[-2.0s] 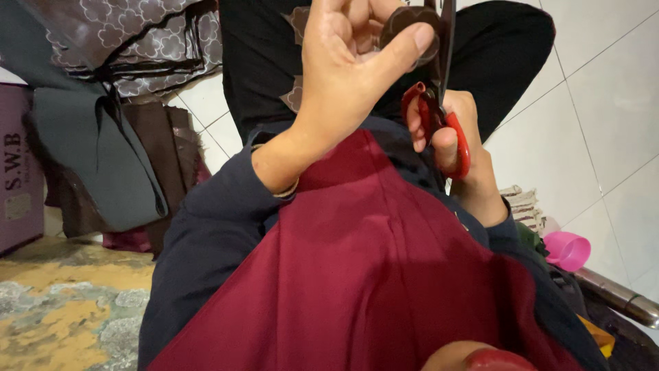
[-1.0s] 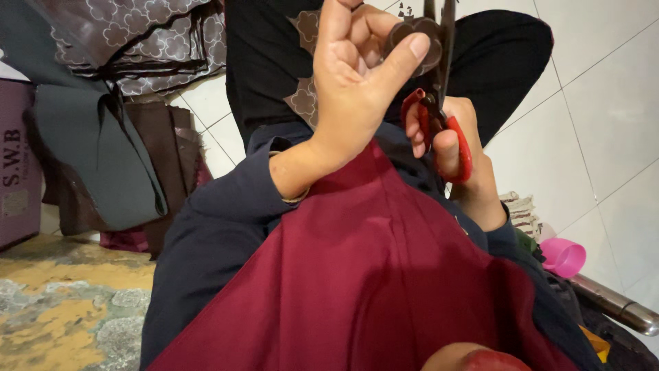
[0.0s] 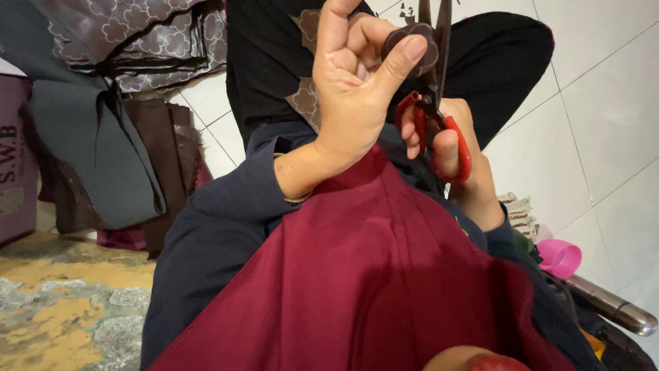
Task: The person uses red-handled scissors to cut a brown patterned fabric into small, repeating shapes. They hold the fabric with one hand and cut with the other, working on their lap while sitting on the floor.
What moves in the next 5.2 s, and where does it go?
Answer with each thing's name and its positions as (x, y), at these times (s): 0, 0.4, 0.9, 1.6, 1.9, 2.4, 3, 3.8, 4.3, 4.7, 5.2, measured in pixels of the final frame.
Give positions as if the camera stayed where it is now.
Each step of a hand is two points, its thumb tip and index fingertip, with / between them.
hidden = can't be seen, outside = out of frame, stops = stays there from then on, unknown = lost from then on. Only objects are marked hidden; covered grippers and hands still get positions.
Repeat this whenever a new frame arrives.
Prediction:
red-handled scissors: (432, 101) (438, 106) (438, 106) (445, 109) (446, 111) (488, 75) (515, 60) (507, 62) (506, 59) (501, 60) (500, 59)
small brown flower-shaped fabric piece: (410, 50) (414, 56) (413, 56) (414, 51) (410, 49) (429, 72) (492, 57) (487, 58) (483, 56) (478, 58) (475, 56)
left hand: (413, 48)/outside (420, 54)/outside (419, 51)/outside (424, 48)/outside (422, 45)/(398, 32) (431, 63)/(431, 44) (338, 77)/(322, 20) (322, 47)/(325, 30) (299, 48)/(318, 18) (244, 169)/(255, 148) (208, 238)/(213, 226)
right hand: (461, 146)/(410, 136) (469, 152)/(425, 145) (467, 152)/(427, 145) (473, 149)/(437, 148) (472, 147)/(441, 149) (445, 98)/(430, 90) (499, 58)/(481, 58) (498, 49)/(481, 53) (493, 50)/(476, 49) (485, 53)/(470, 52) (484, 54)/(470, 50)

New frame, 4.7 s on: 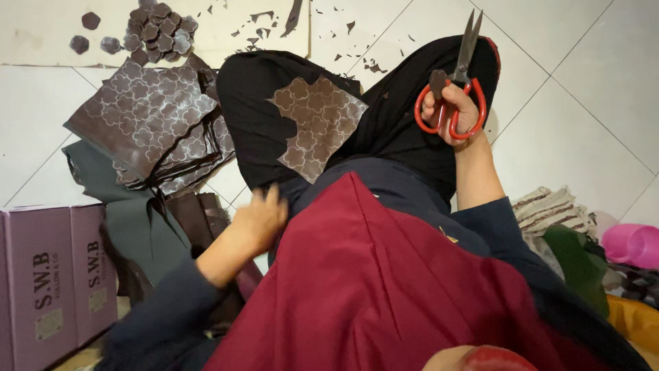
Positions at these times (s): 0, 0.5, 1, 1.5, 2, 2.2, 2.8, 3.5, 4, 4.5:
red-handled scissors: (459, 78) (461, 77) (454, 81) (453, 81) (453, 81) (455, 78) (456, 71) (444, 73) (449, 76) (443, 73)
small brown flower-shaped fabric piece: (439, 83) (438, 82) (430, 86) (430, 86) (429, 85) (431, 83) (427, 77) (382, 95) (380, 94) (357, 96)
left hand: (271, 234)/(278, 213) (253, 305)/(257, 292) (199, 323)/(203, 310) (186, 332)/(191, 319) (221, 296)/(226, 286) (246, 289)/(256, 278) (311, 217)/(321, 209) (364, 100)/(356, 80) (367, 114)/(362, 80) (346, 99)/(347, 83)
right hand: (443, 77)/(430, 81) (444, 78)/(432, 79) (436, 83)/(419, 82) (435, 82)/(420, 82) (434, 82)/(418, 88) (437, 80)/(421, 85) (429, 71)/(417, 70) (403, 108)/(382, 101) (406, 104)/(391, 102) (405, 100)/(390, 95)

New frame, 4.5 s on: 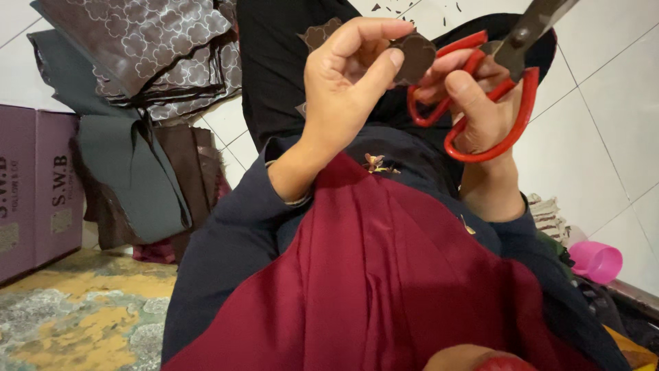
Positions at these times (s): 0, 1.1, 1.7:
red-handled scissors: (508, 56) (454, 89) (426, 116)
small brown flower-shaped fabric piece: (411, 58) (365, 32) (362, 28)
left hand: (399, 58)/(405, 40) (363, 34)/(362, 14) (369, 35)/(360, 17)
right hand: (458, 75)/(440, 66) (430, 122)/(428, 115) (409, 153)/(421, 136)

